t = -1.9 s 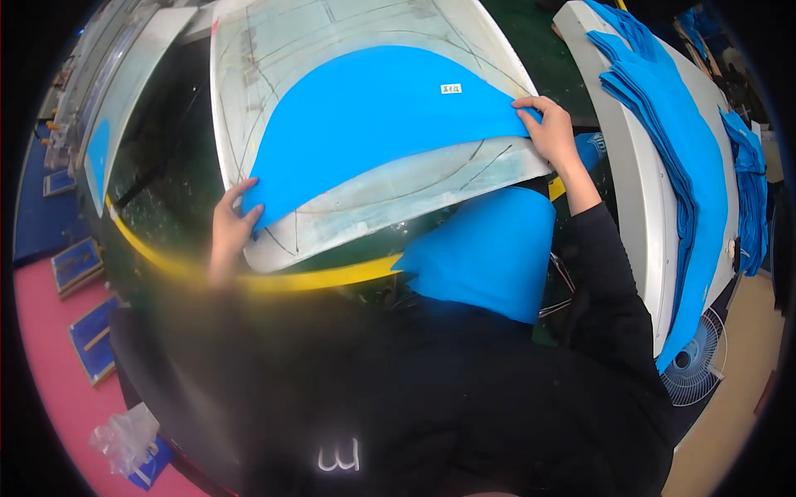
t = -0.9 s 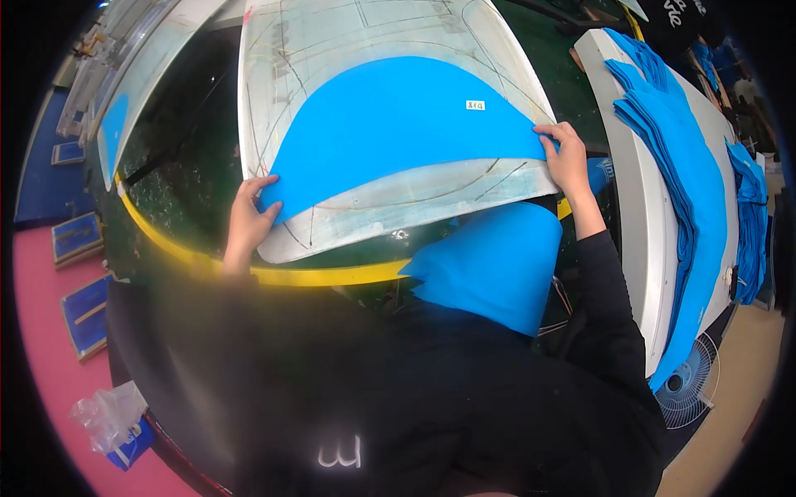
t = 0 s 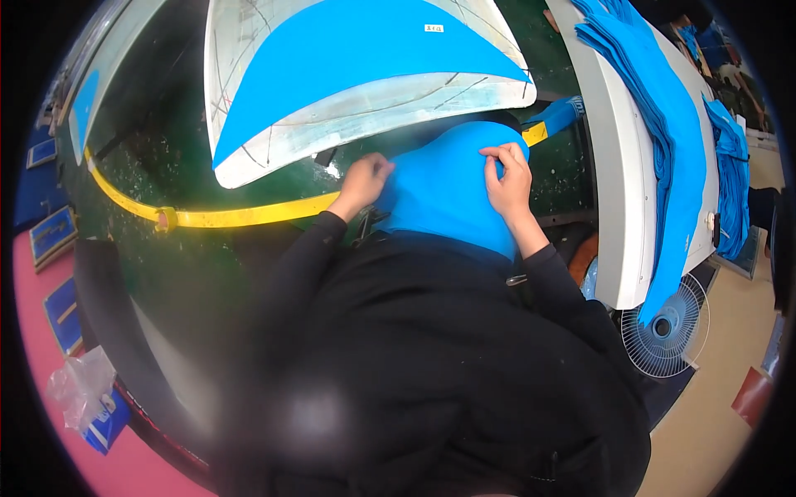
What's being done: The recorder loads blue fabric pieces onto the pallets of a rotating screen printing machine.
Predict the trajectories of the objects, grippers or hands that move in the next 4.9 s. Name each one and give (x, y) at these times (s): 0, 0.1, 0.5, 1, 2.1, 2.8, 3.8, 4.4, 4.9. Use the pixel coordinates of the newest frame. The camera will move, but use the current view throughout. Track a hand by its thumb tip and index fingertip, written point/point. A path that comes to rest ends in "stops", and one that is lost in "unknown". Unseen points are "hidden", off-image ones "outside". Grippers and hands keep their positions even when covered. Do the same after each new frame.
blue fabric sleeve piece: (448, 189) (447, 184) (441, 181) (442, 178) (480, 190) (422, 175) (414, 171) (401, 182) (437, 179)
left hand: (392, 166)/(386, 168) (383, 161)/(379, 166) (363, 166)/(356, 177) (368, 181)/(366, 183) (236, 115)/(256, 123) (134, 179)/(127, 161) (126, 217)/(140, 193) (126, 207)/(126, 179) (281, 177)/(281, 168)
right hand: (491, 160)/(486, 156) (493, 157)/(488, 153) (477, 161)/(474, 157) (475, 158)/(475, 154) (544, 197)/(548, 187) (524, 211)/(509, 186) (571, 173)/(556, 146) (539, 188)/(524, 168) (491, 184)/(483, 180)

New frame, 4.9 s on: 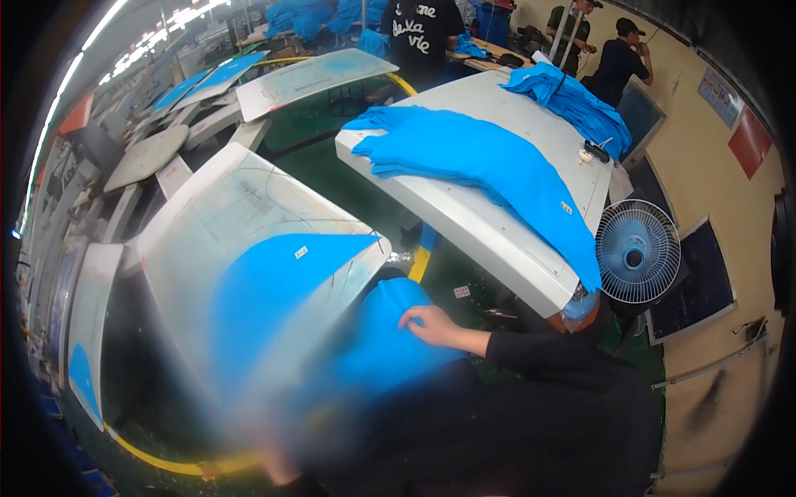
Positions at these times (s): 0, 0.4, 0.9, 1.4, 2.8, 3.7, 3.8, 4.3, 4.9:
blue fabric sleeve piece: (367, 354) (382, 348) (384, 347) (374, 349) (260, 276) (272, 299) (272, 296) (267, 291) (267, 291)
left hand: (272, 410)/(269, 405) (340, 380)/(344, 383) (339, 378)/(340, 379) (313, 396)/(312, 399) (205, 364)/(195, 347) (230, 393)/(215, 375) (232, 394)/(217, 375) (290, 389)/(287, 379) (332, 353)/(338, 366)
right hand: (410, 325)/(403, 327) (409, 328)/(405, 329) (406, 325)/(403, 326) (399, 324)/(385, 320) (329, 211)/(322, 204) (355, 246)/(341, 234) (355, 246)/(342, 234) (397, 239)/(389, 223) (392, 313)/(386, 308)

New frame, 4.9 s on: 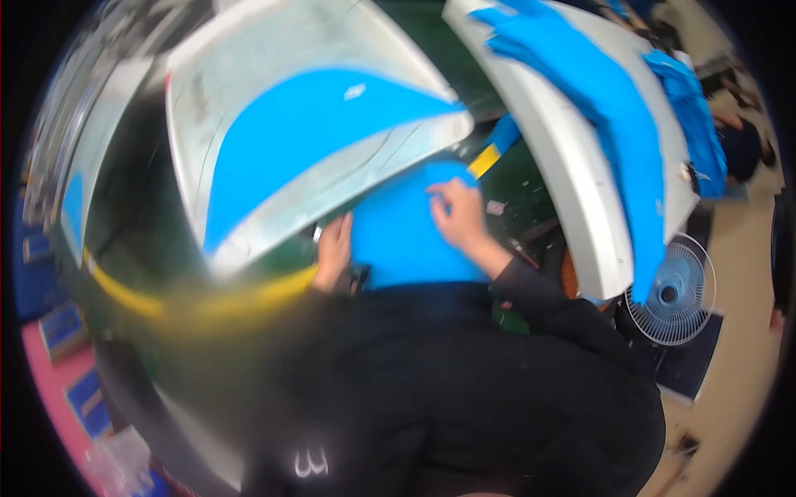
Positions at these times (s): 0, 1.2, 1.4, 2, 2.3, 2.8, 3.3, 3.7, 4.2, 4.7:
blue fabric sleeve piece: (408, 230) (324, 232) (283, 236) (275, 261) (274, 244) (265, 272) (277, 278) (255, 324) (128, 322) (307, 265)
left hand: (350, 218)/(348, 234) (185, 241)/(205, 223) (170, 252)/(190, 240) (162, 283)/(177, 276) (163, 279)/(177, 277) (165, 290)/(177, 287) (207, 267)/(219, 248) (112, 414)/(120, 304) unknown
right hand: (435, 202)/(431, 194) (472, 210)/(483, 208) (466, 206)/(473, 203) (487, 201)/(469, 189) (497, 168)/(480, 155) (489, 159)/(464, 145) (345, 295)/(315, 248) (301, 289)/(287, 266) (308, 284)/(305, 290) (383, 233)/(375, 224)

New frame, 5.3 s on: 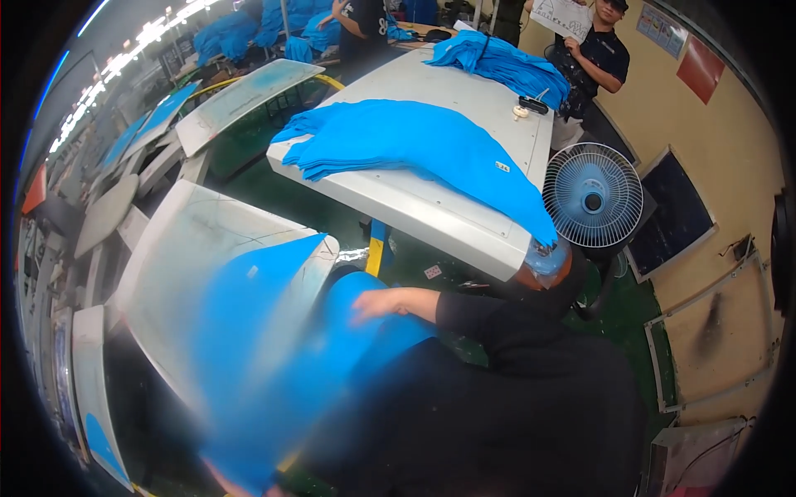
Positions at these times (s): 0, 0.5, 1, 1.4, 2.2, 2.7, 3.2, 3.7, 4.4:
blue fabric sleeve piece: (298, 385) (347, 369) (351, 356) (351, 356) (353, 361) (352, 361) (335, 363) (265, 359) (198, 277)
left hand: (261, 476)/(206, 460) (294, 398)/(305, 392) (309, 387)/(324, 378) (316, 387)/(331, 380) (319, 394)/(330, 385) (319, 398)/(328, 390) (278, 409)/(291, 397) (184, 469)/(151, 455) (154, 372)/(146, 364)
right hand: (348, 325)/(351, 328) (358, 308)/(366, 315) (355, 305)/(367, 311) (354, 307)/(365, 316) (354, 310)/(367, 317) (354, 309)/(364, 318) (350, 320)/(354, 322) (318, 204)/(310, 187) (249, 195)/(244, 189)

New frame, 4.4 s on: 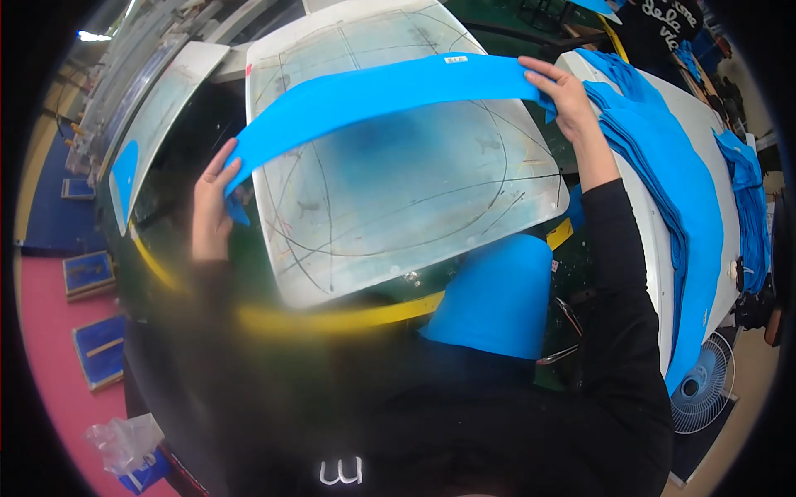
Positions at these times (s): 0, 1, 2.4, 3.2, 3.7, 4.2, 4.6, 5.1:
blue fabric sleeve piece: (379, 93) (397, 169) (396, 162) stops
blue fabric sleeve piece: (495, 298) (495, 298) (490, 280) (495, 275) (485, 278) (497, 288) (482, 296) (481, 302)
left hand: (241, 162)/(237, 144) (292, 255)/(285, 222) (436, 272)/(439, 268) (431, 269)/(429, 266) (417, 270)/(415, 277) (425, 269)/(418, 274) (407, 276)/(404, 267) (371, 296)/(373, 284)
right hand: (526, 77)/(520, 64) (523, 176)/(520, 154) (535, 292)/(525, 290) (548, 294)/(542, 297) (547, 295)/(542, 299) (566, 297)/(562, 301) (554, 289)/(530, 300) (592, 280)/(567, 281)

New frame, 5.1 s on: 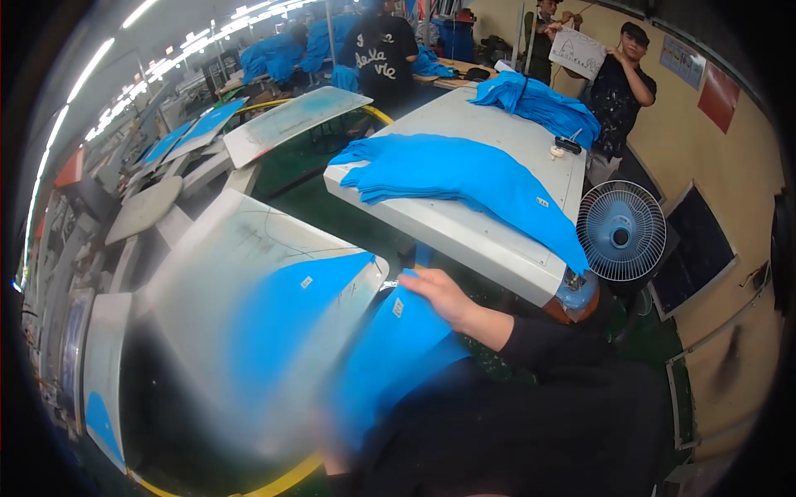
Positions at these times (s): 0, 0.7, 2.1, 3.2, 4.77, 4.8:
blue fabric sleeve piece: (383, 354) (383, 338) (276, 319) (288, 321) (277, 313) (277, 313)
left hand: (328, 412)/(325, 405) (327, 442)/(330, 432) (233, 397)/(227, 386) (253, 430)/(239, 410) (340, 376)/(347, 388) (340, 376)/(348, 387)
right hand: (405, 275)/(397, 290) (409, 241)/(403, 245) (329, 255)/(317, 249) (364, 257)/(345, 249) (437, 304)/(444, 312) (429, 307)/(437, 314)

